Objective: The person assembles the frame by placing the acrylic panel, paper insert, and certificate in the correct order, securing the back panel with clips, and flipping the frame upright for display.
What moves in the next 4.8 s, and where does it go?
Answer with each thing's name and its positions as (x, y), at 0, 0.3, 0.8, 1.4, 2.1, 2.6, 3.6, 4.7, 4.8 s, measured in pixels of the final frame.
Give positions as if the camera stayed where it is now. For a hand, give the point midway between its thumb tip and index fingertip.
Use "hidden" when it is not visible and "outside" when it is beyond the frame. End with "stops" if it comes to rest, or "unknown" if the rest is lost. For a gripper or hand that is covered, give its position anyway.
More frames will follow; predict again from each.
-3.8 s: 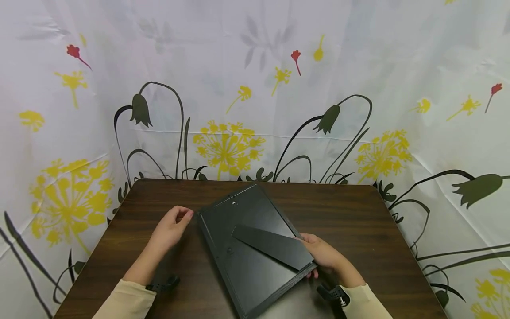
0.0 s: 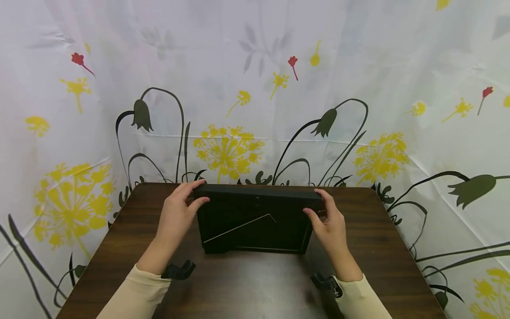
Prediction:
black picture frame with certificate: (257, 217) (256, 212) (256, 211) (254, 210) (249, 209) (247, 208) (246, 209) (251, 224) (251, 226)
left hand: (199, 189) (193, 186) (196, 193) (193, 198) (196, 188) (198, 174) (208, 170) (230, 170) (231, 171)
right hand: (299, 199) (298, 199) (295, 199) (292, 202) (284, 212) (280, 218) (280, 232) (263, 252) (262, 250)

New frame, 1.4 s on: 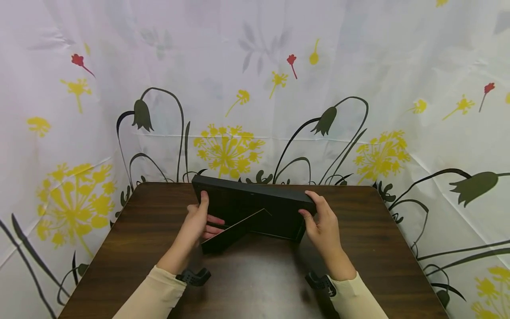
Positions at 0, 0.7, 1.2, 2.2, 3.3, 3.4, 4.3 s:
black picture frame with certificate: (253, 209) (249, 207) (247, 207) (245, 208) (252, 223) (252, 225) (251, 232)
left hand: (193, 198) (196, 188) (197, 174) (208, 169) (230, 169) (231, 170) (237, 171)
right hand: (292, 201) (284, 211) (279, 217) (280, 231) (264, 251) (262, 249) (253, 190)

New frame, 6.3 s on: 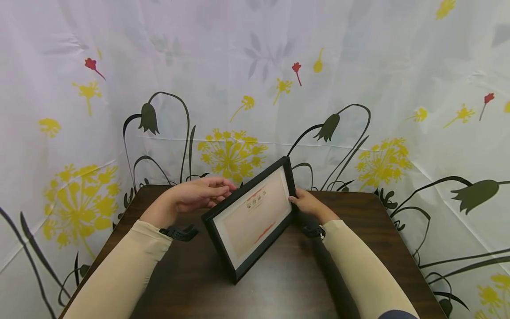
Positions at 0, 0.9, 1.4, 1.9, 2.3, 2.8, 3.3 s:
black picture frame with certificate: (255, 218) (259, 210) (262, 209) (261, 211) (260, 214) (258, 215) (257, 217)
left hand: (224, 189) (206, 203) (214, 213) (213, 225) (206, 231) (203, 223) (200, 237)
right hand: (276, 194) (285, 192) (289, 195) (291, 203) (292, 215) (291, 223) (290, 231)

